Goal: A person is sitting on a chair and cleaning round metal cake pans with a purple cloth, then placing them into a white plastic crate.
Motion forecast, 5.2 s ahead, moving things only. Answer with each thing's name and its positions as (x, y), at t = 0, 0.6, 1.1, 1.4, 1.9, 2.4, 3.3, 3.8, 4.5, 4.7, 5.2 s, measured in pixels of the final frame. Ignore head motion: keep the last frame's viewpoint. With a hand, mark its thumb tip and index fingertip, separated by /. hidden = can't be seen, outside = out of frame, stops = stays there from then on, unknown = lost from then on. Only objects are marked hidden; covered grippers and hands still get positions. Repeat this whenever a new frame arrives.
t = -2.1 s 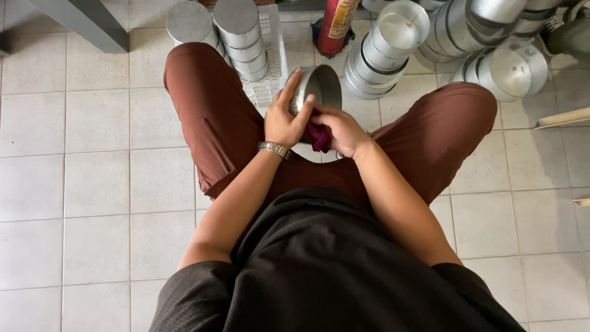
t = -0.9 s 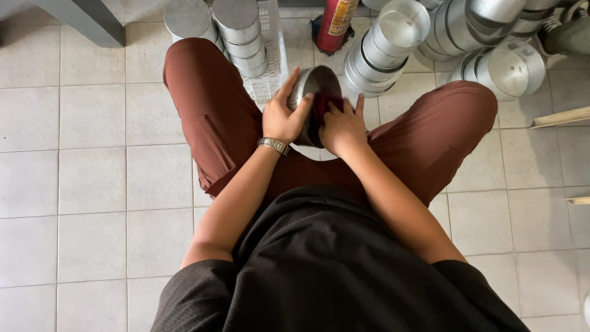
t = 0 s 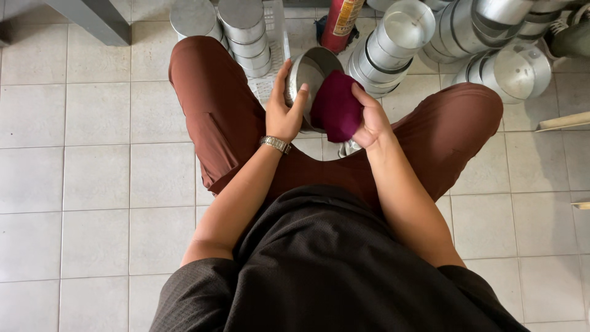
shallow round metal cake pan: (313, 88) (325, 95) (316, 94) (316, 87) (315, 92) (313, 80) (327, 99) (325, 99) (328, 106) (328, 107) (329, 115)
purple cloth: (336, 106) (320, 131) (331, 115) (318, 125) (312, 130) (343, 93) (315, 120) (317, 105) (311, 119) (324, 96) (333, 89)
left hand: (305, 92)/(290, 66) (309, 95)/(304, 66) (315, 101)/(303, 70) (307, 93)/(295, 64) (315, 99)/(302, 69) (315, 91)/(290, 61) (305, 97)/(302, 69) (303, 94)/(301, 67) (306, 98)/(307, 73) (307, 99)/(308, 74) (310, 103)/(312, 78)
right hand: (353, 90)/(339, 88) (316, 138)/(304, 122) (319, 137)/(316, 130) (316, 125)/(307, 120) (307, 132)/(303, 130) (363, 86)/(348, 86) (313, 125)/(309, 118) (321, 121)/(313, 105) (308, 137)/(297, 130) (332, 118)/(327, 102) (333, 111)/(334, 96)

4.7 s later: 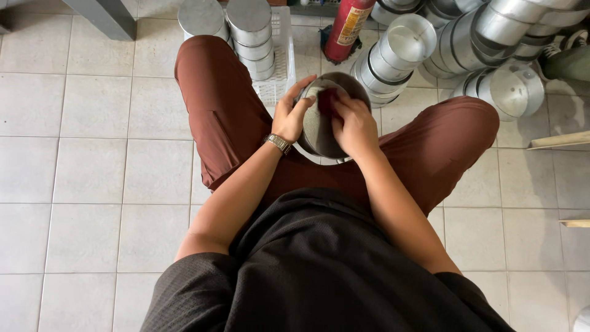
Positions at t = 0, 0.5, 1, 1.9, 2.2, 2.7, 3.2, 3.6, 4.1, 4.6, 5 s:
shallow round metal cake pan: (333, 113) (334, 120) (330, 121) (332, 123) (329, 109) (328, 104) (326, 96) (312, 80) (315, 82) (322, 97) (337, 111)
purple cloth: (329, 101) (339, 95) (321, 148) (335, 97) (322, 138) (313, 127) (316, 113) (380, 87) (328, 93) (348, 87) (376, 80)
left hand: (314, 103)/(316, 79) (317, 107)/(320, 83) (327, 117)/(328, 89) (326, 110)/(326, 87) (314, 103)/(312, 79) (310, 98)/(308, 74) (310, 96)/(301, 71) (286, 80)/(267, 77) (279, 83)/(294, 95) (290, 92)/(299, 111) (308, 103)/(320, 121)
right hand: (336, 124)/(332, 107) (337, 117)/(339, 102) (311, 135)/(306, 135) (337, 117)/(332, 105) (325, 147)/(321, 144) (315, 142)/(307, 138) (314, 128)/(311, 118) (416, 80)/(404, 76) (319, 124)/(315, 113) (343, 118)/(339, 89) (392, 82)/(367, 89)

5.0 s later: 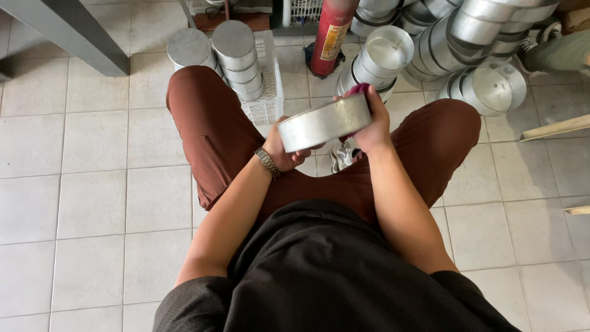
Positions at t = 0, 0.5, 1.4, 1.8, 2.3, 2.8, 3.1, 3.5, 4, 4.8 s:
shallow round metal cake pan: (324, 124) (320, 122) (302, 108) (300, 100) (302, 101) (304, 106) (298, 103) (294, 107) (297, 110) (296, 113)
purple cloth: (358, 91) (370, 94) (317, 104) (313, 119) (306, 126) (310, 111) (301, 110) (304, 96) (310, 98) (309, 106)
left hand: (296, 119)/(310, 135) (283, 101)/(295, 124) (266, 95)/(286, 106) (258, 92)/(280, 101) (260, 98)/(279, 100) (266, 97)/(284, 105) (259, 98)/(277, 108) (259, 101)/(276, 109) (284, 100)/(294, 111) (297, 111)/(286, 110)
right hand: (373, 91)/(350, 100) (380, 89)/(371, 90) (308, 125)/(310, 96) (304, 145)/(300, 115) (291, 161)/(286, 126) (318, 116)/(313, 103) (305, 130)/(306, 110) (302, 122)/(300, 104) (306, 117)/(311, 111) (325, 107)/(324, 106)

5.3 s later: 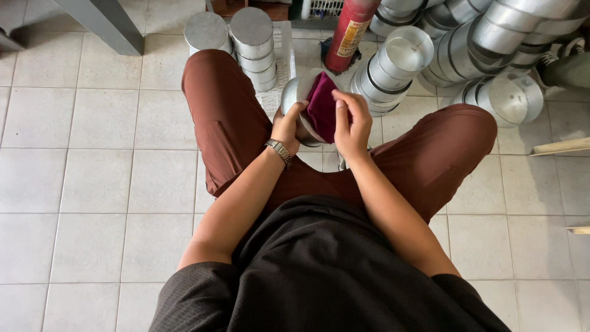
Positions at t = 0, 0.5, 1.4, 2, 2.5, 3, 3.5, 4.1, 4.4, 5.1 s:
shallow round metal cake pan: (312, 107) (321, 103) (327, 108) (320, 96) (322, 108) (327, 127) (325, 122) (326, 109) (337, 100) outside
purple cloth: (322, 106) (326, 109) (341, 93) (329, 114) (343, 88) (335, 104) (339, 103) (354, 134) (360, 148) (439, 20)
left hand: (312, 104)/(301, 104) (291, 94)/(305, 105) (287, 89)/(307, 98) (278, 88)/(302, 93) (294, 99)/(304, 114) (304, 103)/(313, 122) (309, 109)/(309, 138) (286, 100)/(293, 98) (284, 88)/(287, 87) (423, 27)/outside
right hand: (342, 105)/(334, 97) (316, 133)/(304, 108) (337, 109)/(351, 80) (316, 136)/(321, 101) (338, 105)/(361, 75) (331, 117)/(334, 92) (339, 110)/(335, 95) (358, 102)/(344, 103) (375, 98)/(363, 98) (455, 10)/(436, 33)

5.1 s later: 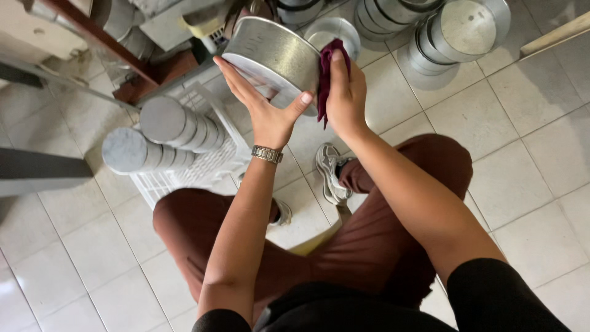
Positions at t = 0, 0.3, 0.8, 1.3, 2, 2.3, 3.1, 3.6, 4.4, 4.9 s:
shallow round metal cake pan: (272, 65) (297, 26) (338, 36) (339, 40) (338, 42) (339, 41) (341, 40) (327, 41) stops
purple cloth: (328, 76) (386, 17) (444, 14) (448, 10) (442, 12) (441, 11) (432, 17) (394, 23) (302, 24) (308, 18)
deep round metal cake pan: (168, 121) (168, 121) (168, 121) (168, 121) (168, 121) (168, 121) (168, 121) (168, 121) (168, 122) (204, 81)
left hand: (312, 102)/(221, 68) (332, 65)/outside (355, 73)/(345, 10) (356, 73)/(346, 17) (355, 73)/(343, 24) (355, 73)/(344, 24) (368, 31)/(343, 11) (243, 138)/(241, 141) (197, 132)/(153, 104) (180, 99)/(193, 88)
right hand: (338, 60)/(334, 87) outside outside outside outside outside outside outside (310, 18)/(307, 0) (317, 12)/(318, 1)

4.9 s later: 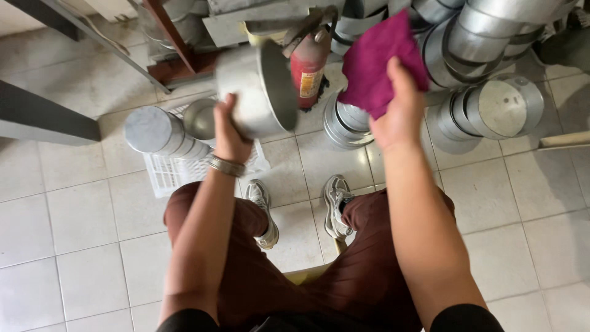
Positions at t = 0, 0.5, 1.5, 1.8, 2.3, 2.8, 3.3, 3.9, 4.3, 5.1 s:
purple cloth: (381, 66) (328, 149) (333, 109) (333, 135) (323, 160) (313, 161) (347, 135) (329, 155) (359, 149) (325, 134)
deep round metal cake pan: (256, 89) (305, 133) (281, 99) (307, 129) (317, 153) (305, 155) (312, 136) (297, 138) (324, 152) (288, 141)
left hand: (232, 101)/(244, 94) (279, 121)/(304, 125) (235, 128)/(261, 101) (283, 145)/(297, 128) (283, 154)/(310, 156) (271, 142)/(300, 149) (307, 162)/(286, 109) (284, 151)/(278, 118) (309, 196)/(304, 128) (265, 172)/(282, 158)
right hand: (393, 65)/(393, 53) (307, 170)/(313, 161) (337, 112)/(335, 94) (306, 148)/(303, 144) (307, 177)/(298, 147) (308, 167)/(308, 147) (362, 117)/(322, 109) (323, 147)/(300, 139) (352, 118)/(329, 125) (331, 145)/(328, 126)

